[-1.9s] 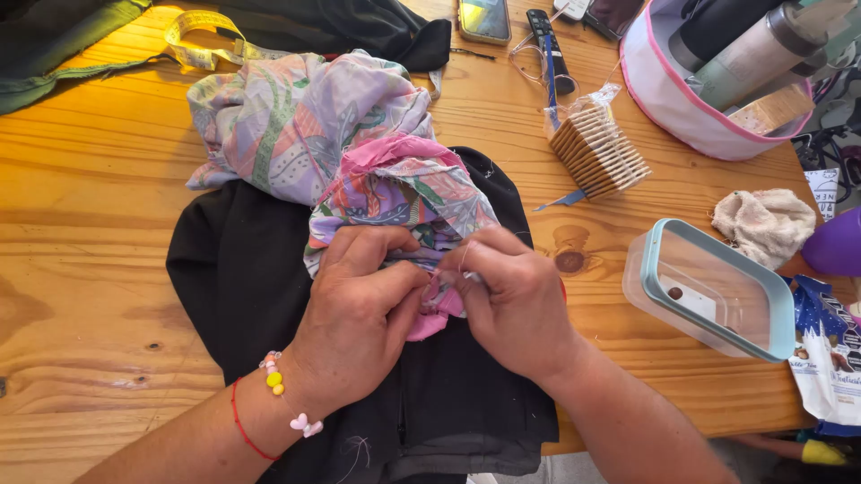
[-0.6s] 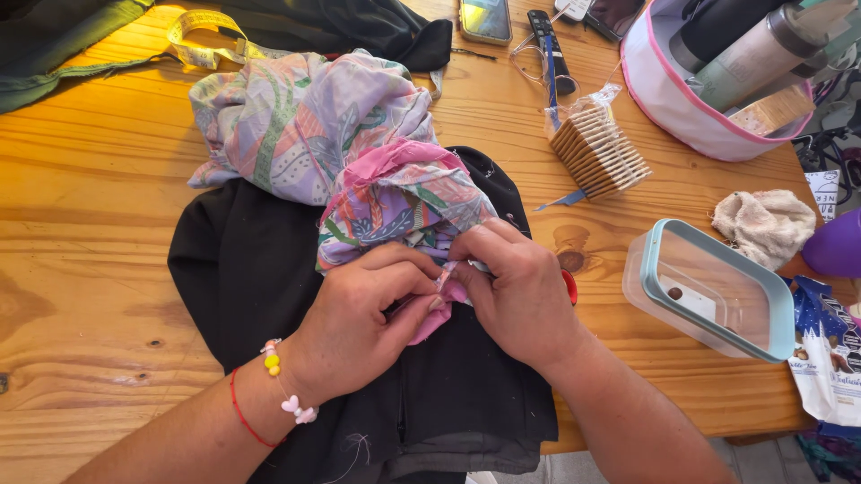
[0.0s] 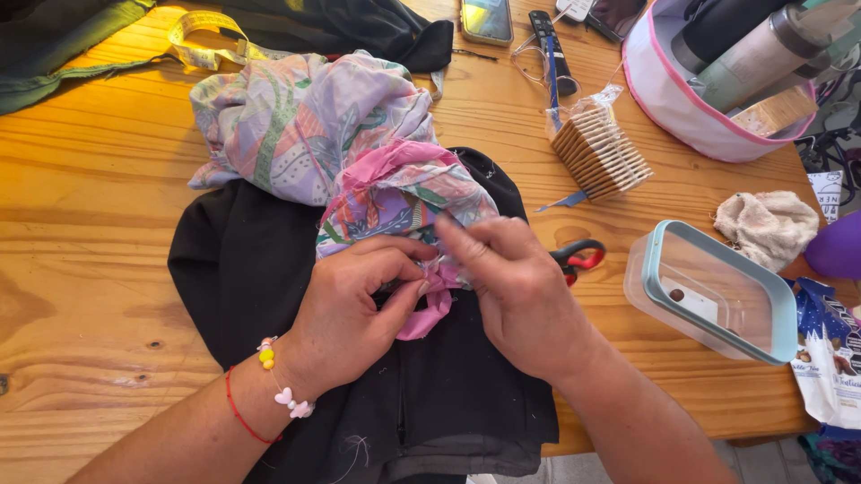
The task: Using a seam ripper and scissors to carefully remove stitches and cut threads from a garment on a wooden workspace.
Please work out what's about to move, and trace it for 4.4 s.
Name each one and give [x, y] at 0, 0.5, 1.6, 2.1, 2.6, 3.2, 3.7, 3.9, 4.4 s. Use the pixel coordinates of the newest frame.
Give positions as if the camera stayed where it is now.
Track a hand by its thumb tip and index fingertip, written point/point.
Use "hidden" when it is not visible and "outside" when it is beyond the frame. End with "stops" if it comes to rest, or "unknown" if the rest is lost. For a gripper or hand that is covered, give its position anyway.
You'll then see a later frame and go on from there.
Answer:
red and black handled scissors: [562, 262] [585, 306] [586, 305] [587, 288] [580, 306] [582, 306] [586, 307] [580, 295] [579, 308]
left hand: [421, 280]/[421, 292] [423, 282]/[419, 291] [421, 283]/[419, 297] [414, 293]/[407, 307] [413, 294]/[404, 307] [421, 298]/[399, 314] [411, 297]/[397, 309] [417, 298]/[394, 312] [415, 300]/[390, 313]
right hand: [479, 262]/[440, 223] [456, 276]/[467, 286] [465, 282]/[440, 268] [460, 268]/[460, 270] [452, 277]/[462, 286] [451, 278]/[469, 290] [468, 280]/[456, 290] [455, 278]/[468, 288] [448, 282]/[460, 287]

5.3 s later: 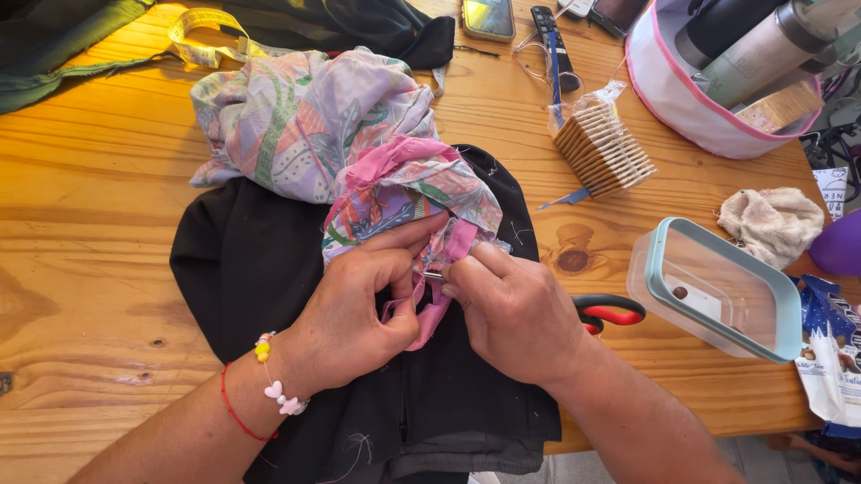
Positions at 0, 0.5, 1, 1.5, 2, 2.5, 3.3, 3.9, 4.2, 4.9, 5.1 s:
red and black handled scissors: [584, 308] [592, 296] [557, 274] [557, 273] [557, 272] [554, 274] [557, 266] [561, 269] [591, 289] [575, 290] [575, 294]
left hand: [415, 301]/[391, 311] [398, 318]/[387, 318] [425, 327]/[413, 337] [347, 228]/[358, 227] [375, 208]/[357, 184] [441, 308]/[435, 289] [442, 287]/[426, 292] [427, 302]/[418, 314] [423, 294]/[411, 305] [425, 295]/[415, 302] [427, 300]/[420, 303]
right hand: [457, 278]/[467, 291] [469, 254]/[482, 264] [453, 277]/[441, 280] [497, 249]/[484, 259] [453, 280]/[443, 288] [444, 286]/[448, 285] [460, 268]/[445, 272] [473, 265]/[448, 260] [481, 254]/[488, 188] [454, 271]/[454, 280] [453, 273]/[460, 286]

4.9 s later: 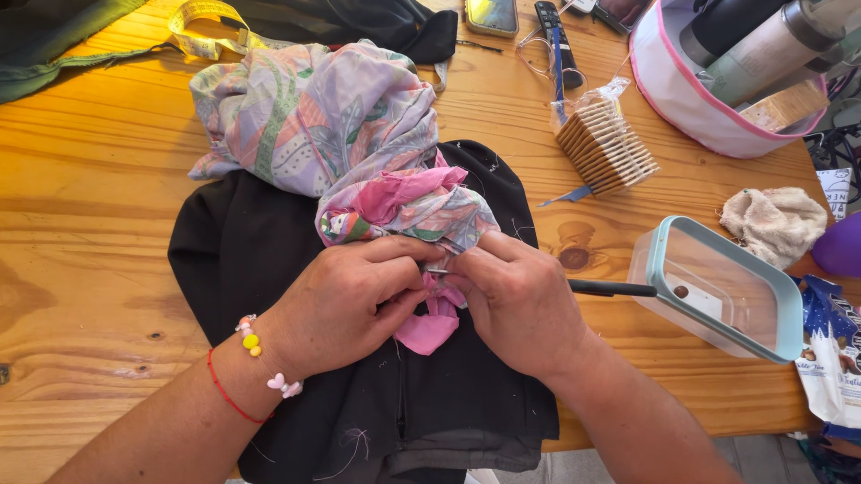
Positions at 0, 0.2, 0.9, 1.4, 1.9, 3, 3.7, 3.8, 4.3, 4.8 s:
left hand: [428, 289]/[418, 297] [429, 295]/[423, 298] [427, 294]/[418, 301] [418, 291]/[396, 306] [430, 303]/[417, 308] [412, 303]/[401, 317] [413, 307]/[414, 312] [415, 306]/[412, 313] [415, 306]/[414, 313] [411, 302]/[399, 310]
right hand: [457, 266]/[456, 275] [456, 268]/[463, 282] [460, 270]/[454, 279] [476, 263]/[484, 281] [466, 277]/[478, 287] [474, 276]/[483, 295] [472, 276]/[473, 289] [474, 278]/[474, 290] [474, 282]/[470, 289] [465, 281]/[473, 292]

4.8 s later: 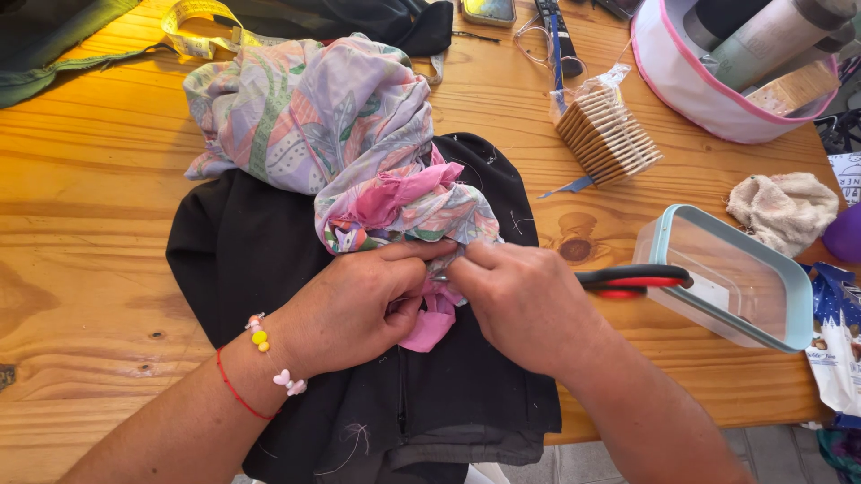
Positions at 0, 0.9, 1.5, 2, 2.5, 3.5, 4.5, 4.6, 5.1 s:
left hand: [412, 301]/[400, 310] [411, 311]/[400, 320] [413, 306]/[398, 320] [402, 321]/[394, 328] [402, 324]/[395, 328] [401, 320]/[397, 327] [409, 325]/[399, 334] stops

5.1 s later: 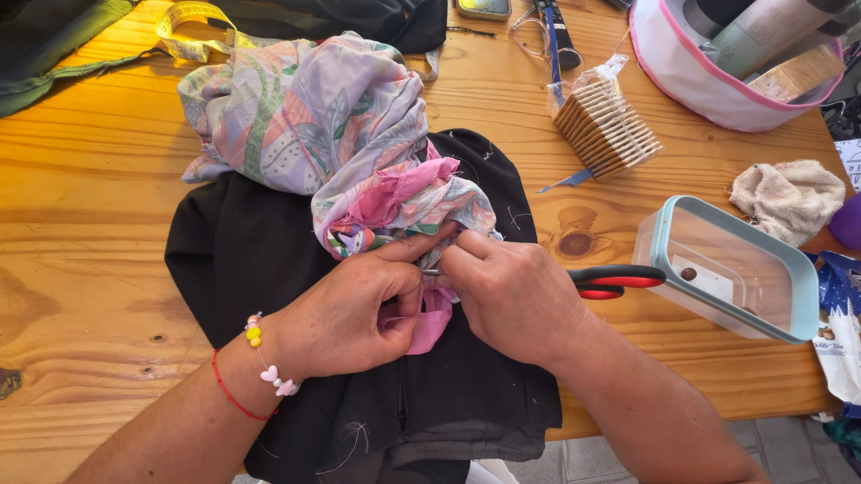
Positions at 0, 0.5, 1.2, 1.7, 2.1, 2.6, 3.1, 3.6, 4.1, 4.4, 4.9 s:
lilac floral garment with pink trim: [347, 153] [345, 152] [348, 152] [348, 152] [348, 150] [350, 155] [346, 151] [339, 164] [412, 174] [436, 176] [416, 144]
red and black handled scissors: [580, 280] [584, 272] [579, 276] [579, 276] [583, 270] [564, 264] [495, 275] [491, 278] [587, 312] [641, 297] [562, 111]
left hand: [404, 320]/[396, 327] [407, 318]/[396, 327] [407, 321]/[398, 328] [405, 323]/[399, 330] [406, 323]/[395, 330] [433, 305]/[427, 314] [339, 215]/[358, 201] [351, 232]/[380, 213] [380, 214]/[377, 213] [406, 75]/[385, 59] [359, 161]/[434, 81]
right hand: [468, 273]/[470, 282] [467, 265]/[481, 278] [465, 271]/[470, 280] [465, 271]/[464, 282] [464, 263]/[478, 273] [445, 281]/[409, 254] [457, 263]/[445, 272] [485, 272]/[446, 250] [560, 268]/[537, 275] [619, 240]/[591, 244] [547, 120]/[538, 124]

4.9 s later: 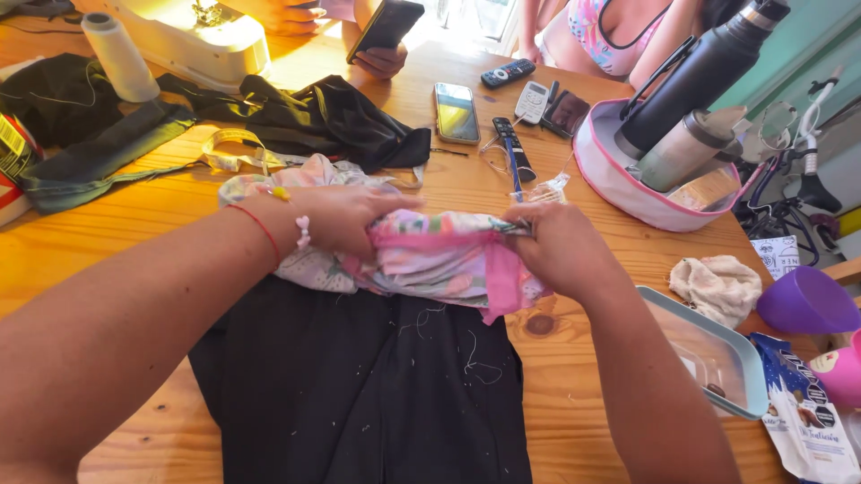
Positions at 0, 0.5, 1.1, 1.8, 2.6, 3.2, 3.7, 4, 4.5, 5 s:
lilac floral garment with pink trim: [410, 249] [480, 72] [383, 254] [392, 256] [402, 245] [397, 246] [392, 249] stops
red and black handled scissors: [519, 229] [619, 142] [582, 268] [545, 393] [520, 369] [506, 355] [593, 358] [577, 362] [576, 369] [573, 374]
left hand: [365, 260]/[426, 203] [384, 88]/[353, 67] [342, 264]/[366, 237] [469, 381]/[450, 381] [471, 354]/[469, 356] [462, 375]/[443, 378] [443, 361]/[437, 366] stops
right hand: [509, 235]/[503, 237] [570, 121]/[553, 121] [447, 361]/[482, 357] [480, 384]/[495, 386] [482, 343]/[479, 353] [470, 333]/[468, 340] [496, 348]/[471, 333] [483, 343]/[475, 348] [464, 353]/[480, 361] [458, 356]/[476, 364]

